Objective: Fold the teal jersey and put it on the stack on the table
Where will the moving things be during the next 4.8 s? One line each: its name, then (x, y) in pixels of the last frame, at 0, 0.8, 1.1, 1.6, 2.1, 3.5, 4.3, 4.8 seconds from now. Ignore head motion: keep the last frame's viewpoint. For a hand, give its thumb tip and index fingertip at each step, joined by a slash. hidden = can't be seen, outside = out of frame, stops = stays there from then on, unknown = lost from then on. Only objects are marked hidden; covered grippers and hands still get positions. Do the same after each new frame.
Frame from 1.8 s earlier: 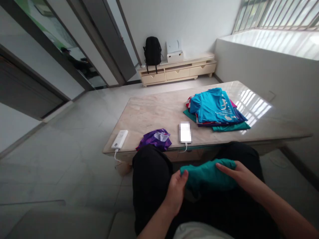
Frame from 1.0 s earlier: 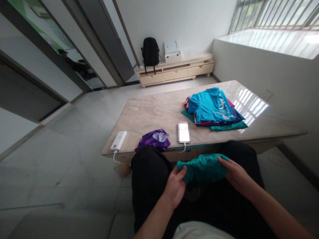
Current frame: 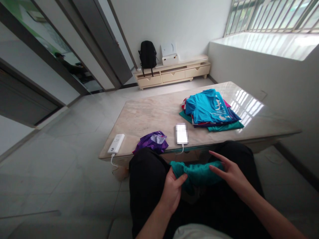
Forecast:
teal jersey: (197, 173) (195, 169) (193, 173) (194, 168) (194, 172) (193, 169) (197, 168) (201, 128)
left hand: (188, 173)/(183, 166) (185, 170)/(178, 165) (184, 170)/(176, 165) (181, 167)/(175, 164) (179, 169)/(176, 164) (173, 162)/(168, 159) (169, 164)/(172, 163) (172, 105)/(171, 106)
right hand: (210, 166)/(209, 151) (211, 164)/(207, 161) (209, 167)/(207, 161) (219, 161)/(214, 157) (219, 161)/(217, 156) (220, 159)/(218, 157) (230, 159)/(226, 156) (242, 96)/(244, 97)

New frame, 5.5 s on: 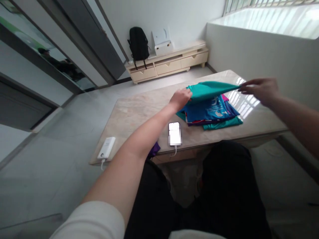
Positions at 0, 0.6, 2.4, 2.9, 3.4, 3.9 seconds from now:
teal jersey: (209, 90) (204, 105) stops
purple jersey with red and white print: (155, 149) (155, 149) (181, 200) (179, 197) (184, 191) (188, 182)
left hand: (189, 99)/(188, 98) (171, 127)/(170, 126) (168, 184)/(170, 192) (178, 188)/(179, 193) (178, 186)/(178, 184) (172, 190)/(168, 190)
right hand: (242, 86)/(244, 86) (234, 125)/(232, 121) (181, 192)/(176, 185) (177, 201)/(172, 177) (185, 195)/(175, 186) (205, 183)/(192, 169)

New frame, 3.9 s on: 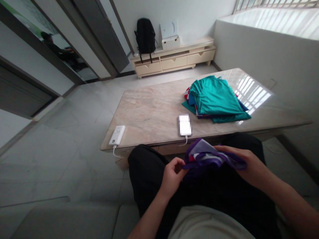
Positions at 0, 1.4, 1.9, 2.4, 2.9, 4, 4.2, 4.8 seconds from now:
purple jersey with red and white print: (208, 159) (202, 178) (189, 193) (201, 167) (209, 163) (205, 169) (205, 169) (207, 162)
left hand: (191, 167)/(185, 168) (181, 192)/(184, 199) (173, 205)/(178, 207) (158, 162)/(161, 166) (167, 168)/(166, 163) (170, 171)/(168, 158) (171, 176)/(172, 157) (165, 157)/(168, 156)
right hand: (223, 161)/(211, 149) (229, 176)/(219, 166) (209, 183)/(205, 184) (243, 157)/(240, 154) (258, 150)/(254, 145) (244, 168)/(242, 170) (243, 163)/(239, 161) (243, 158)/(238, 155)

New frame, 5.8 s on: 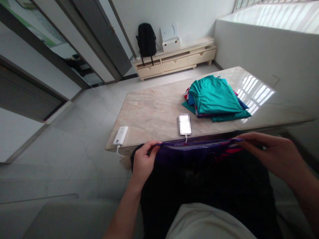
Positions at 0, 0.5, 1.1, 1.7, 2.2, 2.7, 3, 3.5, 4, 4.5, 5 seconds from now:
purple jersey with red and white print: (198, 153) (198, 158) (202, 162) (199, 162) (199, 163) (200, 171) (202, 174) (200, 174) (198, 174) (200, 172) (204, 166)
left hand: (158, 145)/(160, 144) (172, 151)/(173, 153) (198, 171)/(201, 165) (195, 170)/(199, 164) (198, 174)/(200, 165) (197, 173)/(202, 173) (198, 175)/(205, 174) (195, 169)/(200, 164) (194, 168)/(195, 165) (201, 177)/(202, 170) (191, 165)/(194, 164)
right hand: (238, 143)/(236, 140) (222, 158)/(222, 159) (200, 167)/(198, 170) (198, 169)/(196, 172) (199, 171)/(197, 176) (200, 179)/(196, 160) (199, 177)/(198, 171) (202, 171)/(199, 171) (200, 172)/(195, 168) (203, 170)/(198, 166) (212, 162)/(206, 157)

